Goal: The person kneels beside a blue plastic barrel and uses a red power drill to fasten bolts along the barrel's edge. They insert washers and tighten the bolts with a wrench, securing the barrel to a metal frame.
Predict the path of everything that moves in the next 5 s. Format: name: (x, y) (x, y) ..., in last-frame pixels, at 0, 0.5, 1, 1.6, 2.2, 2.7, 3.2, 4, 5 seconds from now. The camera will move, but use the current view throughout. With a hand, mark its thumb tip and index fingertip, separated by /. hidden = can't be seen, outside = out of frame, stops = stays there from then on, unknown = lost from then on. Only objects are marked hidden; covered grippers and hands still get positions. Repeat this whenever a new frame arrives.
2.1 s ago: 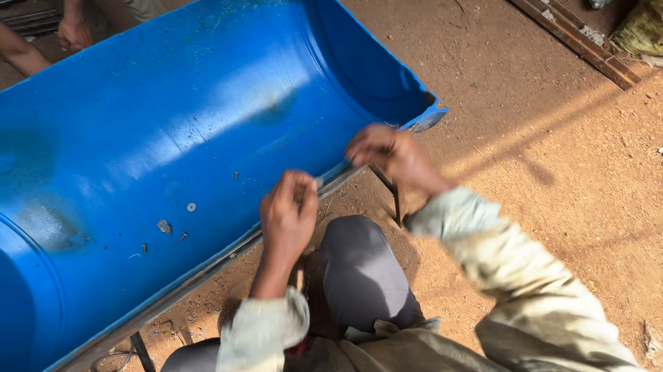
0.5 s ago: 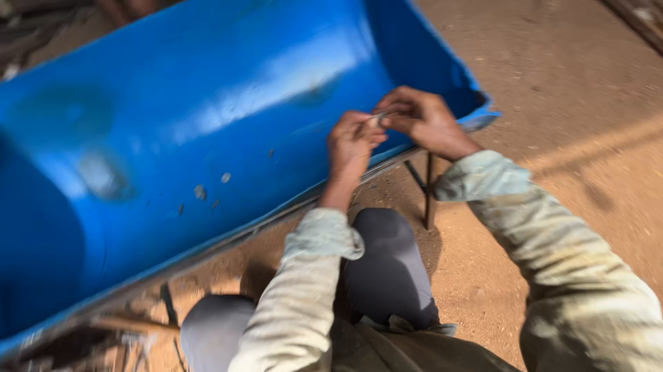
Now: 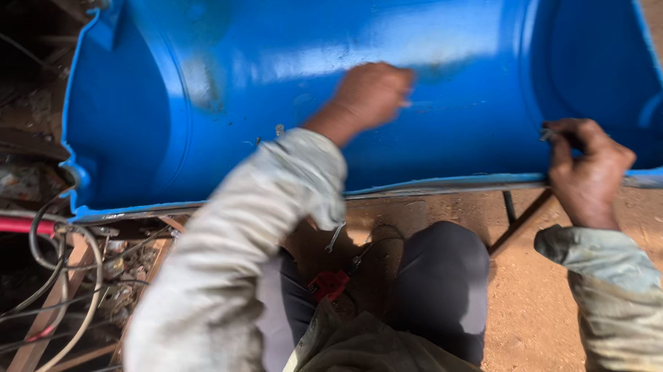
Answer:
flat metal washer: (547, 134) (564, 150) (555, 139) (562, 151) hidden hidden hidden (538, 139) hidden
short metal bolt: (545, 136) (559, 151) (549, 141) (556, 151) (554, 141) (552, 131) (538, 132) (545, 133) hidden
small metal nut: hidden hidden hidden hidden hidden hidden hidden (555, 130) (541, 246)
left hand: (400, 106)/(394, 96) (274, 142)/(268, 145) (246, 90)/(250, 90) (296, 155)/(307, 146) (335, 133)/(329, 132) (553, 125)/(543, 124) (536, 122)/(525, 120) (535, 135)/(536, 131) (531, 164)/(532, 158)
right hand: (561, 133)/(553, 132) (569, 147)/(559, 142) (559, 138)/(554, 135) (568, 145)/(561, 150) (550, 151)/(544, 140) (550, 136)/(556, 132) (540, 139)/(541, 120) (556, 136)/(567, 132) (541, 248)/(547, 246)

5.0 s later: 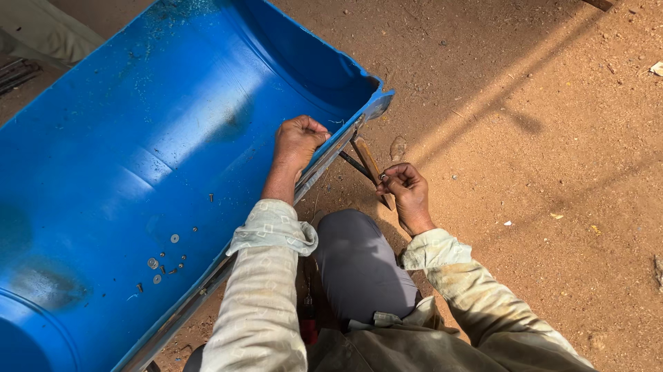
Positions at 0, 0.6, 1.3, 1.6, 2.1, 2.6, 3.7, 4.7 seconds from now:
small metal nut: (384, 178) (367, 180) (355, 167) (350, 164) (342, 157) (340, 149) hidden hidden
left hand: (327, 135)/(324, 132) (326, 137)/(323, 134) (334, 158)/(328, 133) (334, 161)/(326, 138) (333, 159)/(327, 134) (334, 157)/(329, 138) (331, 150)/(327, 142) (334, 150)/(330, 138)
right hand: (386, 179)/(387, 175) (370, 182)/(367, 177) (357, 167)/(356, 161) (353, 165)/(351, 159) (348, 154)/(346, 149) (340, 154)/(343, 145) (338, 149)/(348, 148) (339, 146)/(350, 145)

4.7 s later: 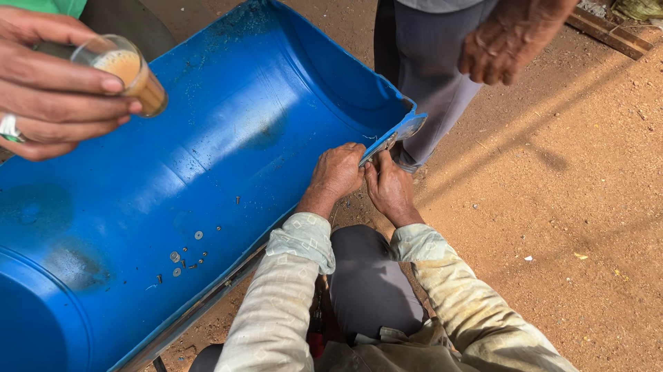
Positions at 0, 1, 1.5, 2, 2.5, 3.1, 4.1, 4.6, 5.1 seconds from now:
small silver wrench: hidden hidden hidden hidden hidden (398, 183) (368, 154) (353, 169) (393, 134)
left hand: (361, 166)/(360, 155) (348, 197)/(339, 162) (256, 273)/(224, 279) (249, 278)/(229, 275) (261, 275)/(232, 278) (347, 206)/(322, 175) (372, 168)/(367, 156) (373, 176)/(365, 159) (375, 172)/(371, 157)
right hand: (368, 163)/(377, 163) (394, 170)/(398, 183) (276, 302)/(278, 298) (273, 303)/(275, 300) (258, 316)/(258, 316) (407, 186)/(403, 182) (372, 160)/(373, 150) (366, 180)/(358, 174) (388, 136)/(392, 127)

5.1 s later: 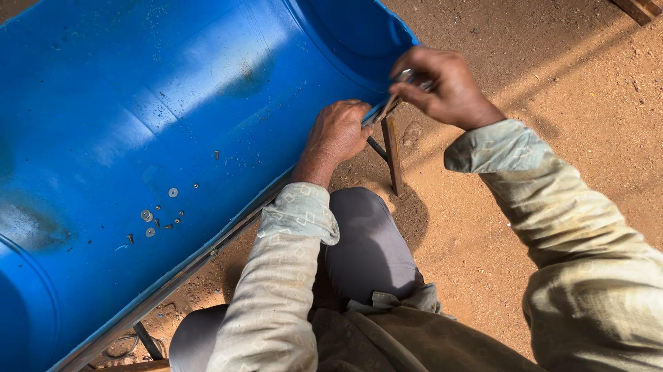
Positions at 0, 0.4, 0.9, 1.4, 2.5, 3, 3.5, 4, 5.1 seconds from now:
small silver wrench: (399, 91) (395, 119) (377, 130) (367, 135) (399, 104) (385, 110) (394, 108) (397, 114) (376, 131)
left hand: (371, 133)/(367, 116) (370, 133)/(367, 114) (363, 132)/(363, 114) (361, 119)/(360, 118) (310, 174)/(296, 179) stops
right hand: (393, 93)/(399, 83) (415, 107)/(416, 110) (380, 139)/(370, 150) (370, 147)/(355, 162) (407, 105)/(421, 96) (403, 103)/(411, 95) (404, 107)/(416, 88) (395, 116)/(416, 109) (376, 140)/(359, 157)

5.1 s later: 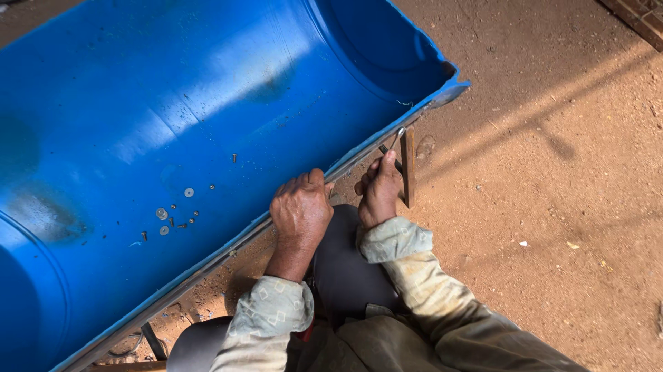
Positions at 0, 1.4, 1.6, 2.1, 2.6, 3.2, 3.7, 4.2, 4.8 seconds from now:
small silver wrench: (395, 144) (410, 144) (398, 145) (372, 179) (371, 188) (284, 151) (284, 135) (307, 221) (302, 220)
left hand: (328, 183)/(314, 185) (306, 202)/(285, 197) (307, 201)/(283, 203) (298, 210)/(286, 188) (294, 216)/(286, 193) (295, 215)/(284, 198) (290, 216)/(284, 194) (277, 221)/(271, 196) (270, 226)/(263, 208)
right hand: (395, 153)/(376, 169) (410, 155)/(410, 161) (393, 159)/(399, 165) (368, 189)/(373, 195) (361, 186)/(359, 185) (286, 160)/(298, 160) (294, 143)/(295, 145) (307, 208)/(288, 205) (298, 205)/(278, 203)

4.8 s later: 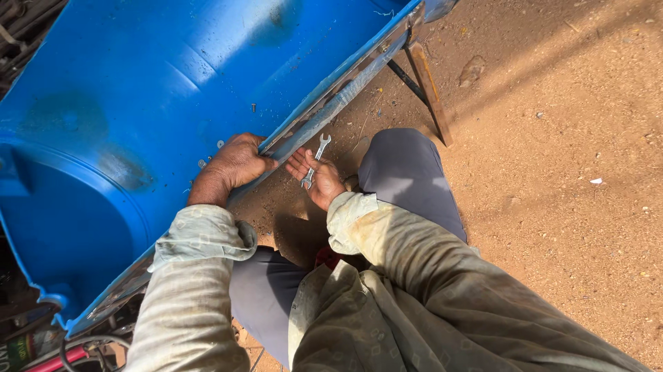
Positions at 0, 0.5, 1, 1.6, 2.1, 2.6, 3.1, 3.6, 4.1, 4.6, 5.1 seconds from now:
small silver wrench: (316, 161) (312, 155) (309, 148) (321, 162) (315, 163) (325, 151) (428, 54) (402, 28) (407, 31) (427, 23) outside
small metal nut: (414, 32) (414, 32) (414, 32) (414, 32) (414, 32) (414, 32) (414, 32) (398, 36) (403, 37) (417, 34) (429, 19)
left hand: (277, 166)/(272, 150) (276, 165)/(274, 153) (281, 164)/(280, 155) (277, 164)/(273, 156) (276, 166)/(271, 155) (292, 155)/(272, 158) (316, 124)/(290, 125) (320, 117)/(297, 127) (319, 117)/(297, 129) (321, 117)/(299, 125) (324, 109)/(300, 112)
right hand: (307, 145)/(293, 146) (301, 137)/(286, 139) (298, 132)/(285, 135) (307, 152)/(301, 144) (299, 163)/(298, 146) (321, 156)/(311, 163) (431, 60)/(432, 57) (414, 16)/(416, 15) (418, 21)/(435, 7) (425, 23)/(462, 9) (485, 2)/outside

